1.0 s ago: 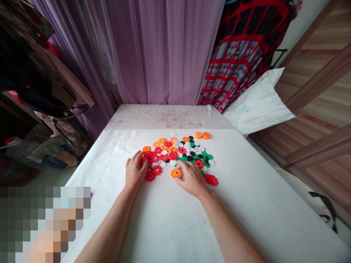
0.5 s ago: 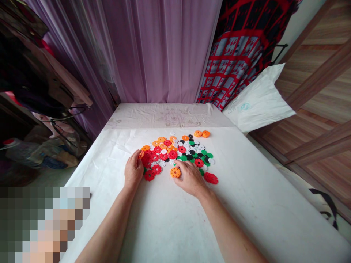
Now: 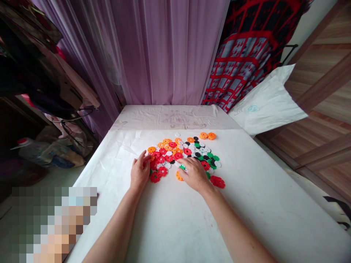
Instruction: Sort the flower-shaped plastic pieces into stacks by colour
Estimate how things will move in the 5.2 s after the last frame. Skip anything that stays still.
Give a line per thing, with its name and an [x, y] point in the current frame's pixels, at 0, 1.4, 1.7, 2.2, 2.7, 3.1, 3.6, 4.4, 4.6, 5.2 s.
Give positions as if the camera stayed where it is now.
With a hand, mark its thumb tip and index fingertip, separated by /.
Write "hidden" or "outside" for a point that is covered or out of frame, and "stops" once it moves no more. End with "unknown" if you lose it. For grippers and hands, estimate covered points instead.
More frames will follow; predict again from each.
orange flower piece: hidden hidden hidden hidden hidden hidden hidden [176, 147] [178, 148] [184, 154]
right hand: [180, 168]/[175, 162] [188, 174]/[187, 160] [186, 177]/[182, 163] [184, 178]/[181, 164] [181, 165]/[179, 158] [185, 160]/[182, 159] [183, 151]/[181, 153] [175, 153]/[179, 145] [175, 153]/[180, 144] [182, 159]/[184, 147]

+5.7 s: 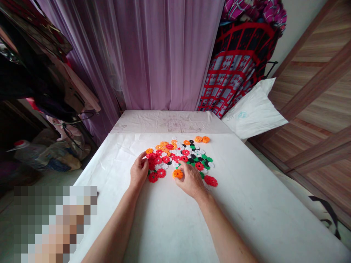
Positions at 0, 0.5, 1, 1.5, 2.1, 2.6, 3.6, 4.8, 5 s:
orange flower piece: hidden hidden [170, 153] [169, 152] [179, 173] stops
right hand: [178, 177]/[177, 162] [179, 176]/[177, 162] [167, 157]/[168, 151] [167, 156]/[170, 146] [181, 178]/[179, 163] [182, 179]/[181, 165] [170, 160]/[164, 156] [173, 156]/[172, 157] [167, 158]/[162, 157]

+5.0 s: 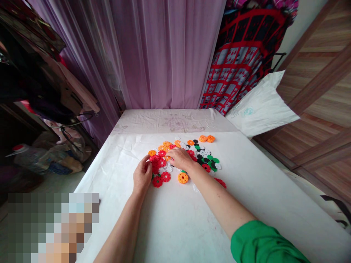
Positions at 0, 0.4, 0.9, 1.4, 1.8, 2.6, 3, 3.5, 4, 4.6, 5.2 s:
orange flower piece: [168, 158] [168, 156] [183, 175] stops
orange flower piece: [190, 142] [190, 142] [190, 142] [190, 142] [190, 142] [190, 142] [190, 142] [190, 141] [191, 143] [190, 142] [195, 171]
right hand: [171, 159]/[166, 158] [168, 160]/[166, 152] [187, 179]/[183, 167] [188, 180]/[182, 168] [188, 181]/[182, 168] [170, 154]/[167, 147] [188, 153]/[188, 158] [189, 144]/[187, 143] [190, 145]/[189, 138] [189, 145]/[188, 136] [197, 169]/[195, 166]

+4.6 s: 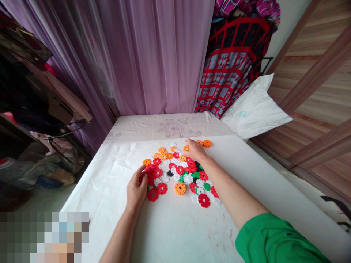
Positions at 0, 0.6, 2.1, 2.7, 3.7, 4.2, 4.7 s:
orange flower piece: [183, 158] [183, 158] [183, 158] [183, 158] [183, 158] [183, 158] [180, 170]
orange flower piece: [186, 148] [193, 179] [180, 186] stops
right hand: [186, 151]/[184, 142] [195, 177]/[193, 174] [180, 191]/[179, 181] [179, 192]/[180, 183] [181, 187]/[182, 176] [181, 160]/[185, 159] [186, 169]/[185, 167]

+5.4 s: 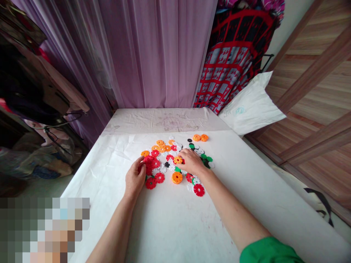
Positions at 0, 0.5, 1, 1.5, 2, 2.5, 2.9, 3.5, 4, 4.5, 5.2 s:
stack of orange flower pieces: [177, 178] [177, 178] [177, 177] [177, 177] [177, 177] [198, 160] [213, 142] [211, 138] stops
orange flower piece: [178, 159] [177, 176] [177, 176] [177, 176] [177, 176] [198, 159] [213, 141] [211, 137] stops
right hand: [178, 164]/[178, 158] [179, 181]/[177, 173] [177, 182]/[177, 173] [177, 182]/[178, 176] [176, 182]/[179, 177] [196, 165]/[198, 160] [210, 145]/[213, 144] [210, 142]/[211, 140] stops

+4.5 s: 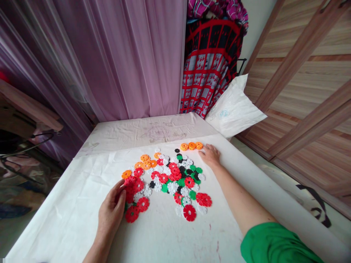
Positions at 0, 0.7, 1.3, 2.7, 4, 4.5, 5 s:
orange flower piece: [157, 156] [157, 156] [157, 156] [157, 155] [158, 203] stops
orange flower piece: [153, 164] [153, 164] [153, 164] [153, 164] [155, 164] [155, 161] [161, 185]
right hand: [200, 151]/[201, 147] [201, 149]/[201, 147] [204, 151]/[202, 147] [156, 158]/[158, 152] [154, 167]/[151, 164] [155, 164]/[153, 160] [178, 180]/[169, 180]

